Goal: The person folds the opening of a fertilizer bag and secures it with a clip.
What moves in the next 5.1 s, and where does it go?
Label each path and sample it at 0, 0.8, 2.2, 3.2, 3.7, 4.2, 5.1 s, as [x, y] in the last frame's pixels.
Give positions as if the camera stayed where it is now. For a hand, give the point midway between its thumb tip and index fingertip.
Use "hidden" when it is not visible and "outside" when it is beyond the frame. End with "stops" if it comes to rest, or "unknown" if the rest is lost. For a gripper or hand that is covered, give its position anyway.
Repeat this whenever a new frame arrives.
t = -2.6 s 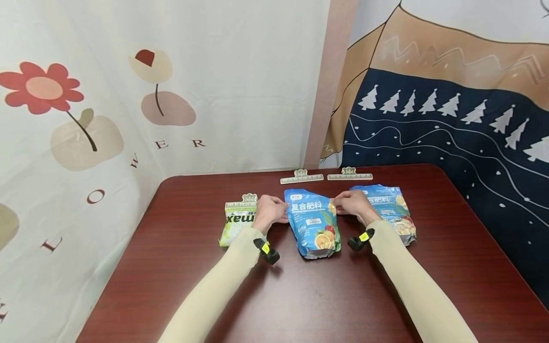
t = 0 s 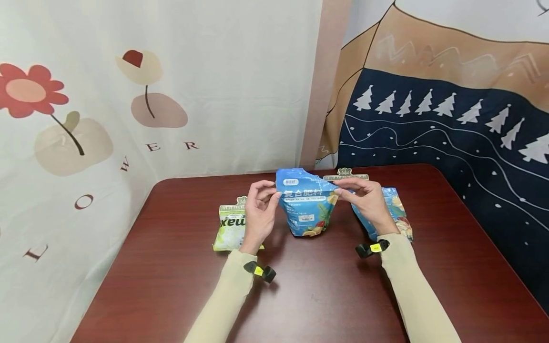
blue fertilizer bag: [306, 204] [307, 208] [309, 217] [310, 221] stops
left hand: [270, 189] [277, 193] [292, 197] [299, 202] [295, 204] [291, 203] [286, 206]
right hand: [330, 187] [324, 191] [315, 196] [304, 202] [308, 203] [311, 201] [315, 200]

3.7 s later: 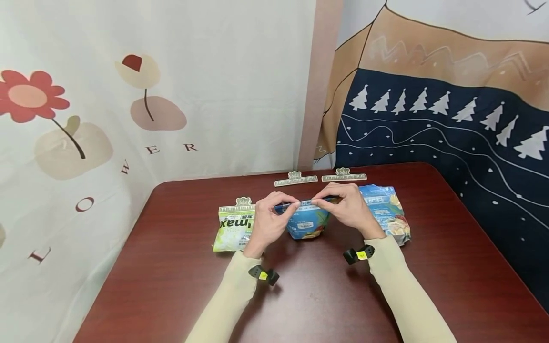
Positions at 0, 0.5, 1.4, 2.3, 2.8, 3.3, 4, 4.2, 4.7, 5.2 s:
left hand: [291, 203] [287, 203] [283, 205] [280, 204] [276, 205] stops
right hand: [305, 202] [308, 200] [312, 199] [315, 199] [318, 198] [318, 197] [319, 199] [319, 199] [318, 188] [312, 176]

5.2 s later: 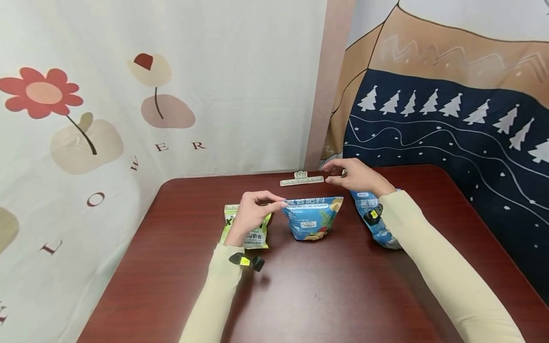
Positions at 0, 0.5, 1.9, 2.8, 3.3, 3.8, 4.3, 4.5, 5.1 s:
wide piano-key patterned clip: [301, 179] [301, 179] [300, 180] [302, 178] [305, 171] [311, 168] [316, 170] [317, 172] [314, 185]
right hand: [318, 176] [306, 175] [295, 176] [293, 173] [298, 169] [307, 165] [315, 166] [317, 168] [316, 176]

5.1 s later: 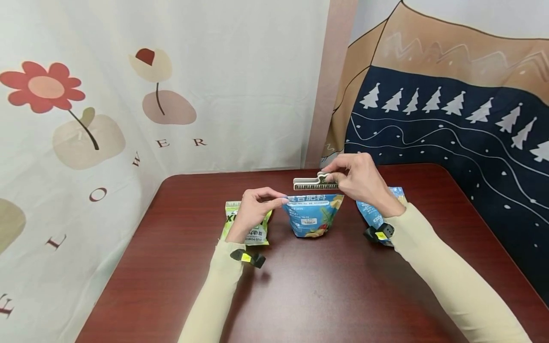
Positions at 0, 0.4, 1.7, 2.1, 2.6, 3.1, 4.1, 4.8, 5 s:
wide piano-key patterned clip: [317, 183] [315, 190] [308, 198] [308, 197] [313, 196] [314, 195] [312, 196] [308, 191] [304, 192]
right hand: [318, 174] [315, 183] [304, 193] [303, 193] [327, 182] [331, 197] [329, 197] [322, 193] [317, 194]

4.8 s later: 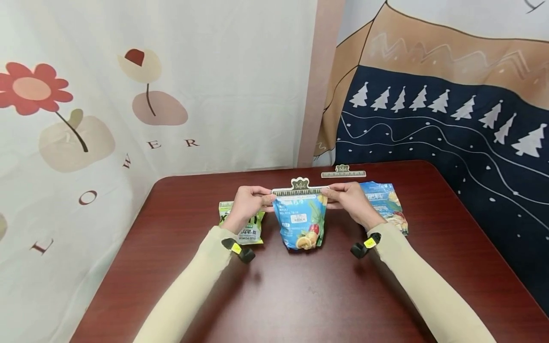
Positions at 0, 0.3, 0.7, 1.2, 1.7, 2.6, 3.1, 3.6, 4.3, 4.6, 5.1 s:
left hand: [267, 196] [266, 196] [267, 202] [267, 203] [284, 193] [335, 186] [339, 190] [342, 196] [343, 191] [344, 182] [345, 180]
right hand: [314, 191] [309, 192] [308, 199] [310, 199] [322, 186] [379, 176] [387, 188] [387, 191] [389, 183] [391, 176] [399, 175]

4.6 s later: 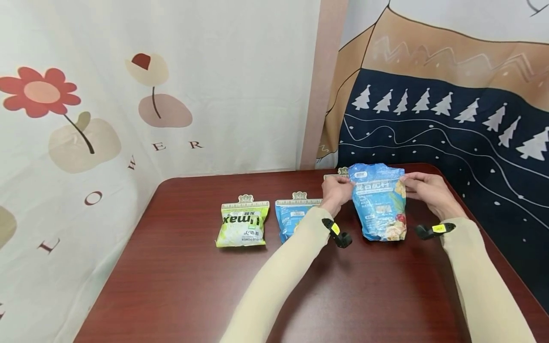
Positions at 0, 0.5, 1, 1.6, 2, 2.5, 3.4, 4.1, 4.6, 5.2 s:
blue fertilizer bag: [379, 202] [379, 202] [377, 203] [378, 205] [379, 205] [378, 208] [378, 215] stops
left hand: [346, 184] [347, 182] [348, 191] [347, 193] [352, 194] [353, 195] [351, 198] [375, 199] stops
right hand: [394, 178] [402, 178] [404, 185] [404, 189] [405, 185] [403, 190] [402, 195] [384, 196] [382, 197] [388, 197]

